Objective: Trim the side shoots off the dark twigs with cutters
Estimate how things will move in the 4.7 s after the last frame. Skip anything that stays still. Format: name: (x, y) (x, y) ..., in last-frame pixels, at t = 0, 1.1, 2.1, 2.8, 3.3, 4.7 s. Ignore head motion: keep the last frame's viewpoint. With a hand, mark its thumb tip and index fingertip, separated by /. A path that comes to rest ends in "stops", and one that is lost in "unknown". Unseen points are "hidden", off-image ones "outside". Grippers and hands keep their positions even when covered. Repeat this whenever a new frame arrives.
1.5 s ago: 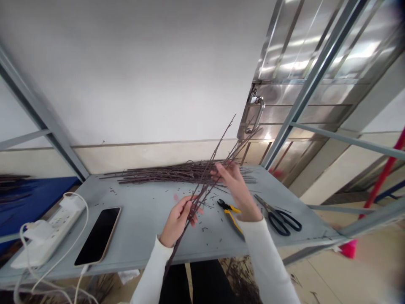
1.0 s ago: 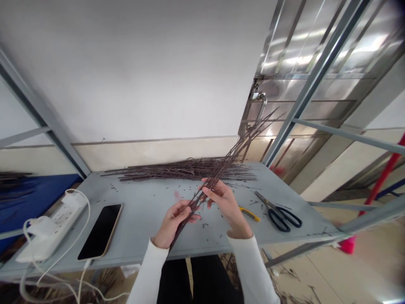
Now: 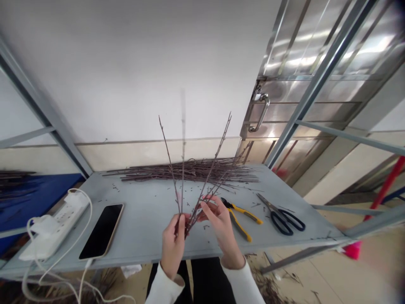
dark branching twig bunch: (197, 198) (197, 196) (194, 206) (191, 208) (195, 202) (198, 206)
left hand: (184, 215)/(190, 220) (190, 220)/(193, 220) (183, 231)/(182, 232) (177, 235)/(177, 235) (177, 220)/(181, 220) (197, 186)/(194, 185)
right hand: (202, 202)/(205, 200) (201, 208)/(207, 197) (195, 212)/(197, 211) (193, 217)/(195, 216) (196, 207)/(198, 204) (186, 232)/(189, 226)

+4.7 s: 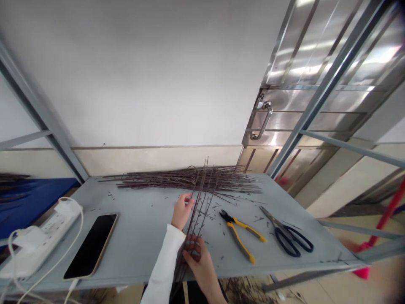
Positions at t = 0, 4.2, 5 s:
dark-handled scissors: (284, 231) (240, 206) (245, 199)
left hand: (196, 198)/(192, 196) (195, 210)/(197, 209) (190, 207)/(191, 207)
right hand: (182, 249)/(186, 242) (234, 202)/(247, 235) (232, 197)/(248, 212)

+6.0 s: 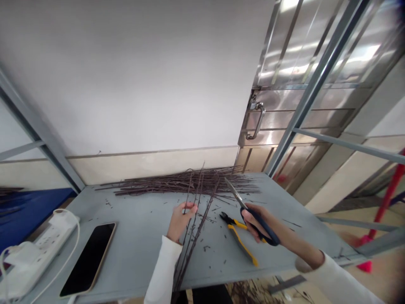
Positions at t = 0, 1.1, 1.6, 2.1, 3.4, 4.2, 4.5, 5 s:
dark-handled scissors: (249, 213) (244, 214) (242, 201) hidden (236, 221) (251, 215) (245, 202) (241, 202)
right hand: (236, 214)/(249, 223) (252, 215)/(242, 234) (240, 182)/(234, 221) unknown

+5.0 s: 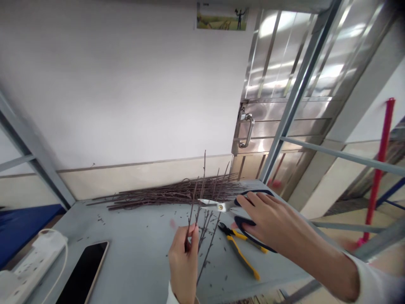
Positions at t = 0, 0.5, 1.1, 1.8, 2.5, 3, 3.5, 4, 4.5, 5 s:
dark branching twig bunch: (199, 228) (196, 226) (198, 231) (197, 231) (187, 226) (186, 216) (185, 213) (189, 214) (189, 215) (184, 207)
dark-handled scissors: (238, 212) (247, 205) (242, 204) (237, 221) (203, 175) (202, 167) (217, 199) (212, 202) (225, 200) (216, 227)
left hand: (196, 229)/(197, 232) (192, 226)/(192, 230) (196, 225)/(195, 232) (198, 211)/(198, 211) (180, 206)/(186, 202) (185, 221)/(183, 222) (182, 216)/(182, 218) (186, 218)/(187, 224) (185, 217)/(184, 219) (182, 205)/(181, 205)
right hand: (245, 215)/(241, 208) (239, 210)/(255, 212) (233, 206)/(252, 214) (225, 225)/(242, 230) (187, 185)/(197, 184) (188, 174)/(199, 175) (207, 203)/(217, 196) (216, 202)/(215, 200) (221, 200)/(229, 206) (210, 226)/(207, 233)

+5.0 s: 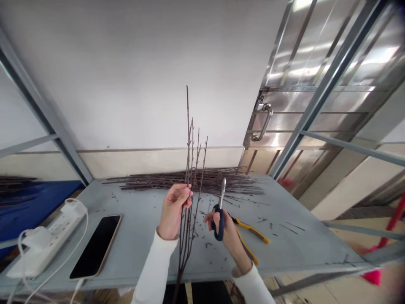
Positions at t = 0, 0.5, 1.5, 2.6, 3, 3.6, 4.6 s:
dark branching twig bunch: (191, 190) (189, 193) (190, 208) (191, 208) (193, 206) (197, 205) (200, 211)
dark-handled scissors: (220, 212) (208, 222) (208, 225) (210, 230) (209, 233) (208, 238) (236, 218)
left hand: (190, 188)/(188, 188) (190, 187)/(189, 184) (187, 219)/(186, 221) (192, 221)/(191, 220) (194, 224)/(194, 225) (197, 227)/(197, 228) (201, 228)/(200, 228)
right hand: (214, 210)/(211, 217) (188, 224)/(195, 223) (191, 224)/(200, 224) (198, 226)/(205, 229) (194, 233)/(203, 232) (197, 239)/(204, 237) (239, 218)/(237, 214)

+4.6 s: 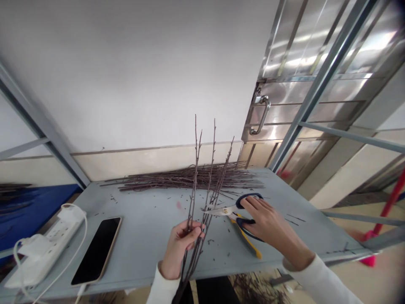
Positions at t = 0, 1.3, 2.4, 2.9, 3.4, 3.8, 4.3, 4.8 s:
dark branching twig bunch: (201, 209) (200, 201) (196, 200) (193, 198) (190, 199) (190, 199) (193, 202) (194, 202)
dark-handled scissors: (238, 215) (251, 203) (250, 187) (248, 200) (233, 217) (230, 235) (215, 223) (219, 220)
left hand: (203, 228)/(202, 227) (198, 228)/(198, 227) (192, 226)/(192, 226) (191, 223)/(191, 224) (190, 224)/(190, 224) (189, 225)/(190, 224) (193, 226)/(192, 226) (194, 226)/(193, 225)
right hand: (241, 214)/(239, 210) (246, 206)/(255, 204) (246, 189)/(259, 195) (236, 201)/(245, 207) (224, 221)/(226, 223) (222, 238)/(219, 236) (195, 222)/(203, 221) (200, 219)/(208, 219)

